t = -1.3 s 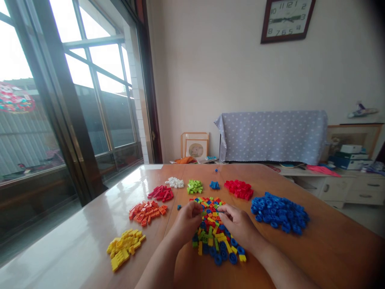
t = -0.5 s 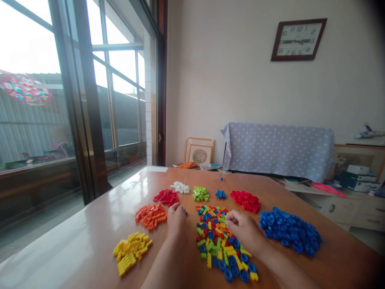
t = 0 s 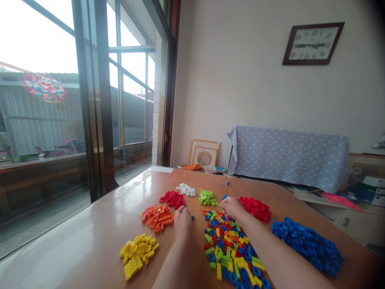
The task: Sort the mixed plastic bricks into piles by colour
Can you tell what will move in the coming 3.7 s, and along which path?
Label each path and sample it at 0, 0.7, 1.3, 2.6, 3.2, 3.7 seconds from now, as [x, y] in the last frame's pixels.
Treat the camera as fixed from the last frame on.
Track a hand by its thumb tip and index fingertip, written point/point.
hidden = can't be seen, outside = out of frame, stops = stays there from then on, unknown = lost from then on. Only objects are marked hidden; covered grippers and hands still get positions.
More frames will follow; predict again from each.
left hand: [190, 209]/[186, 207] [192, 208]/[189, 208] [192, 208]/[190, 209] [195, 209]/[194, 210] [196, 209]/[196, 209] [198, 208]/[196, 208]
right hand: [221, 206]/[222, 207] [233, 214]/[229, 212] [215, 204]/[212, 199] [215, 208]/[209, 203] [228, 212]/[224, 210] [223, 217]/[222, 221]

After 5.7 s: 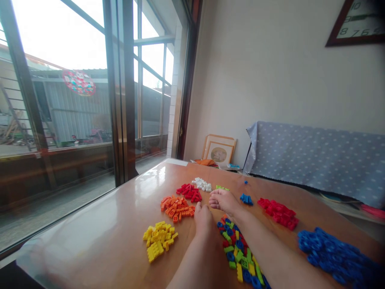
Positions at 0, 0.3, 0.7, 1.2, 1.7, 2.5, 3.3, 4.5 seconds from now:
right hand: [211, 196]/[212, 196] [235, 206]/[233, 207] [276, 237]/[271, 235] [285, 231]/[280, 232] [280, 246]/[270, 242] [266, 245]/[259, 233] [279, 237]/[269, 232] [327, 254]/[322, 246]

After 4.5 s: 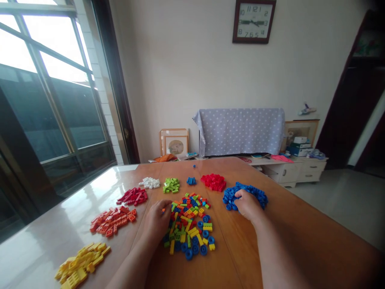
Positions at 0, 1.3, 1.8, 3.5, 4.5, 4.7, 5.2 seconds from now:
left hand: [171, 205]/[173, 204] [170, 205]/[172, 203] [174, 207]/[177, 206] [155, 203]/[159, 201] [152, 203]/[154, 200] [151, 204]/[153, 200] [150, 203]/[151, 200]
right hand: [236, 201]/[234, 197] [211, 230]/[210, 225] [208, 224]/[210, 222] [173, 186]/[176, 189] [163, 226]/[165, 225] [161, 228]/[162, 226] [161, 213]/[162, 214]

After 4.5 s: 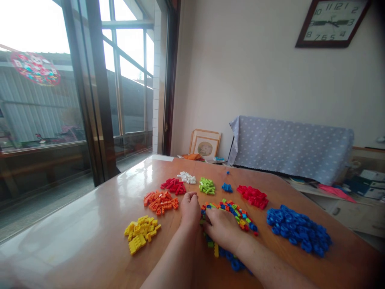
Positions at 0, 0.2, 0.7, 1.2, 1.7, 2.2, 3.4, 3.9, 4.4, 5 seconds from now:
small lime green brick: hidden hidden [202, 207] [211, 190] hidden hidden hidden hidden hidden hidden
left hand: [196, 197]/[196, 194] [195, 196]/[195, 194] [194, 196]/[194, 193] [194, 195]/[194, 193] [196, 196]/[196, 193] [200, 196]/[200, 194] [207, 195]/[207, 195] stops
right hand: [209, 222]/[209, 222] [207, 223]/[207, 221] [206, 208]/[207, 210] [213, 182]/[213, 184] [235, 189]/[233, 190] [222, 203]/[222, 198] [253, 210]/[249, 208] [255, 233]/[256, 229] [285, 214]/[284, 220] [286, 212]/[284, 214]

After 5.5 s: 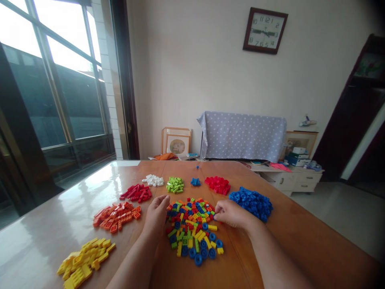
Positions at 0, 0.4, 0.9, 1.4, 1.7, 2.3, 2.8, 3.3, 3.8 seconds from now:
small blue brick: [214, 217] [230, 202] hidden hidden hidden hidden hidden hidden hidden
small yellow brick: hidden hidden hidden hidden hidden [210, 221] [192, 211] hidden hidden
left hand: [171, 196]/[170, 197] [171, 197]/[169, 198] [171, 196]/[170, 198] [171, 197]/[170, 198] [171, 197]/[170, 198] [174, 197]/[174, 198] [193, 213]/[193, 217] [181, 210]/[183, 209] [118, 260]/[123, 257]
right hand: [217, 218]/[217, 216] [228, 206]/[227, 205] [237, 199]/[237, 199] [215, 207]/[209, 205] [216, 213]/[213, 213] [212, 223]/[214, 223] [196, 216]/[198, 219] [199, 214]/[196, 214] [200, 213]/[200, 217]

